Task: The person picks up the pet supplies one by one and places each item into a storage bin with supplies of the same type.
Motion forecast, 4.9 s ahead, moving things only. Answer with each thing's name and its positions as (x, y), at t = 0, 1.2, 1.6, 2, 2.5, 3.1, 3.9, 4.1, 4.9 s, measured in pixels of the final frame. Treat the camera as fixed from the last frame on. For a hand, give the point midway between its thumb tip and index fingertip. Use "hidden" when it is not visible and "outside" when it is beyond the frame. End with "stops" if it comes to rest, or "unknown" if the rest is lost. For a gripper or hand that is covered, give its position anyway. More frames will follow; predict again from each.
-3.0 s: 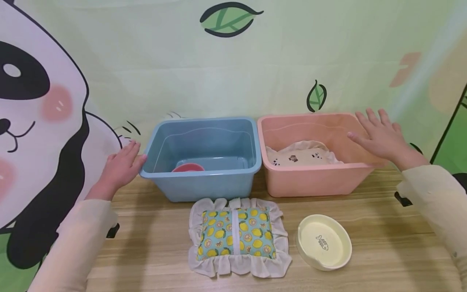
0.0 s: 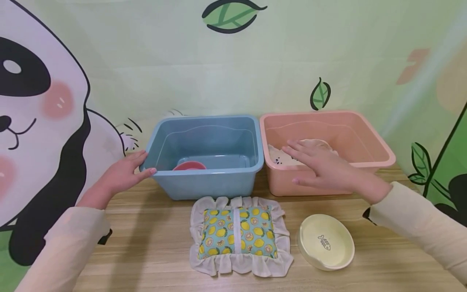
right hand: (281, 164) (268, 182) (265, 185) (263, 192) (260, 198) (257, 203) (252, 209) (252, 210) (252, 214)

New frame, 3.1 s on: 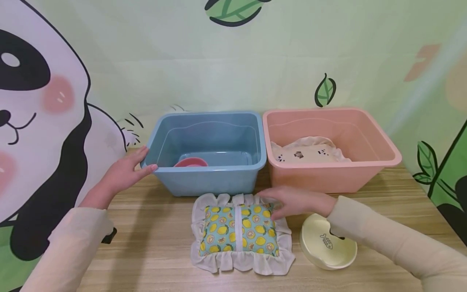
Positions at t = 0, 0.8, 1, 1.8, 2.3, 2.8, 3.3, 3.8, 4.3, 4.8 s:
right hand: (259, 201) (254, 207) (254, 208) (254, 212) (257, 214) (258, 212) (259, 210) (262, 207) (261, 205) (262, 202)

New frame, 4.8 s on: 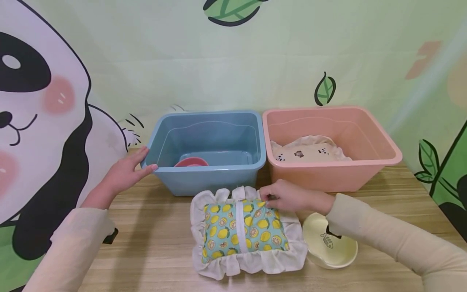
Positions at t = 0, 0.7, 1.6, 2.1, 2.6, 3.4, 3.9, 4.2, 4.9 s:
lemon-print pillow with white ruffles: (242, 229) (246, 221) (256, 201) (257, 196) (251, 204) (248, 218) (250, 209) (253, 202) (267, 176)
right hand: (261, 202) (266, 194) (276, 173) (278, 168) (271, 174) (268, 186) (271, 178) (274, 171) (288, 152)

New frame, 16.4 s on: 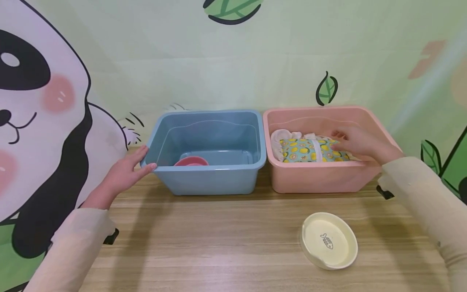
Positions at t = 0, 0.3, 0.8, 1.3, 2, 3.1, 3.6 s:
right hand: (320, 143) (319, 142) (314, 142) (304, 143) (302, 151) (296, 168) (296, 176)

